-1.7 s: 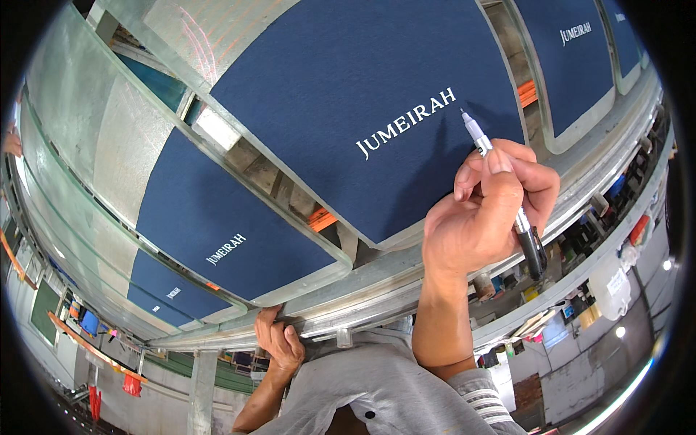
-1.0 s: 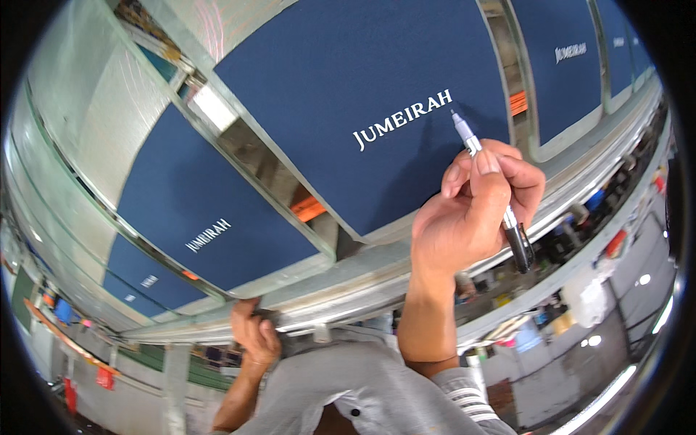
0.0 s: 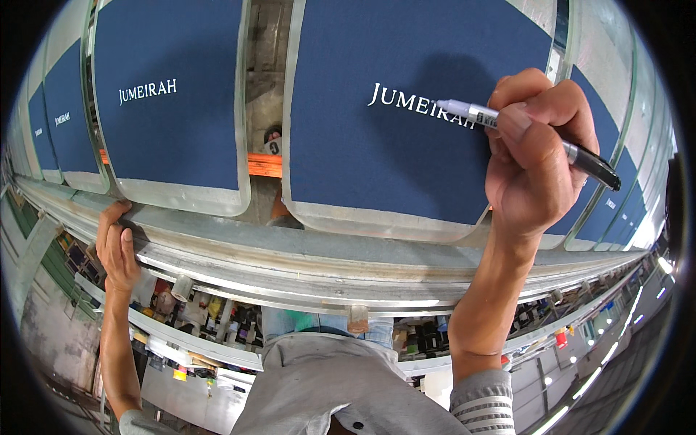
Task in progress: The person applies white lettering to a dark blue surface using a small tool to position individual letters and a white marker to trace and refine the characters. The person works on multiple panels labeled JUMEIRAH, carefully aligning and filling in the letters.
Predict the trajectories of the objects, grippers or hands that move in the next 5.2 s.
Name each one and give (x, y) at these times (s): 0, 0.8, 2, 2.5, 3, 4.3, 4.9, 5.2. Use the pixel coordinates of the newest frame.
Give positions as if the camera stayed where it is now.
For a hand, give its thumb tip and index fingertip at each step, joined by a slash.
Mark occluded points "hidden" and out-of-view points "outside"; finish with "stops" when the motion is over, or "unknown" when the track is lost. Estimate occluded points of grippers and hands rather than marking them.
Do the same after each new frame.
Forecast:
white and black marker pen: (529, 135) (576, 157) (582, 154) (579, 156) (580, 160) (235, 141) (197, 130) (205, 130)
left hand: (123, 226)/(127, 223) (133, 233)/(128, 241) (133, 238)/(128, 246) (131, 238)/(128, 246) stops
right hand: (523, 124)/(528, 120) (583, 149)/(577, 151) (594, 153)/(587, 150) (595, 158)/(587, 154) (595, 162)/(586, 154) (220, 130)/(244, 108) (186, 112)/(212, 94) (197, 114)/(211, 109)

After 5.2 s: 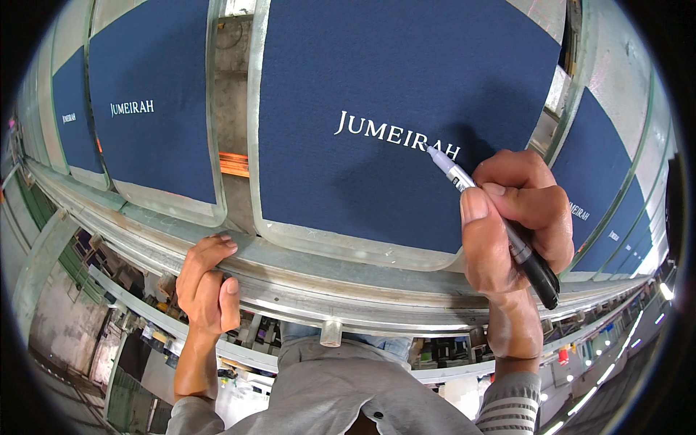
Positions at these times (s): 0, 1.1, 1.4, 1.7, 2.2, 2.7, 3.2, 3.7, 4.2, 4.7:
white and black marker pen: (495, 220) (491, 214) (491, 215) (492, 215) (491, 217) (495, 222) (490, 218) (489, 219) (490, 221) (563, 187)
right hand: (467, 191)/(503, 202) (463, 185)/(496, 194) (464, 186)/(496, 192) (464, 186)/(496, 192) (464, 187)/(496, 194) (470, 198)/(500, 202) (466, 190)/(496, 197) (461, 191)/(496, 196) (464, 195)/(498, 200) (581, 184)/(567, 182)

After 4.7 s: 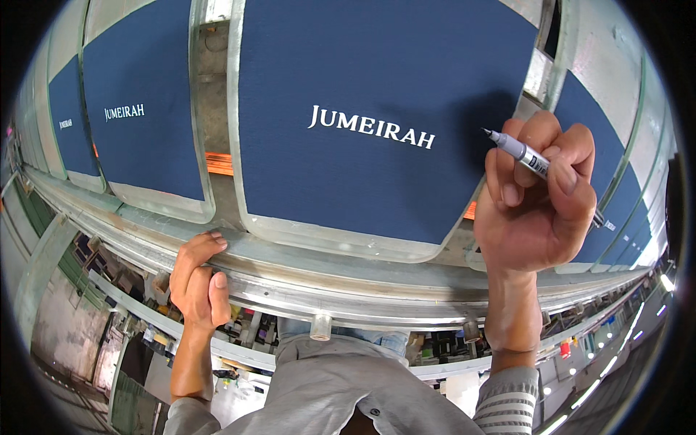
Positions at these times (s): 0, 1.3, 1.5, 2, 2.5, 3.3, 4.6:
white and black marker pen: (547, 172) (569, 190) (562, 350) (388, 254) (392, 240) stops
left hand: (220, 269)/(212, 278) (228, 267)/(223, 269) (231, 292)/(224, 289) (116, 237)/(117, 234) (127, 236)/(127, 228) stops
right hand: (566, 168)/(552, 167) (574, 171)/(574, 153) (563, 351)/(588, 314) (398, 212)/(408, 237) (393, 194)/(405, 226) (393, 196)/(410, 223) (397, 205)/(407, 230)

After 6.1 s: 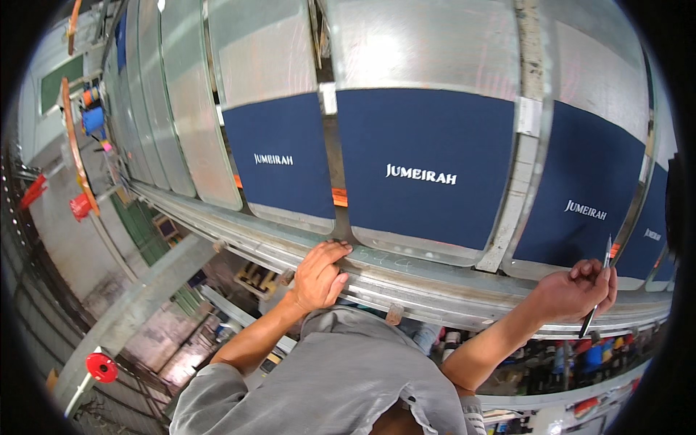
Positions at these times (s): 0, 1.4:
white and black marker pen: (598, 288) (386, 304)
left hand: (348, 272)/(335, 273) (357, 289)/(344, 281)
right hand: (608, 274)/(607, 270) (388, 293)/(396, 288)

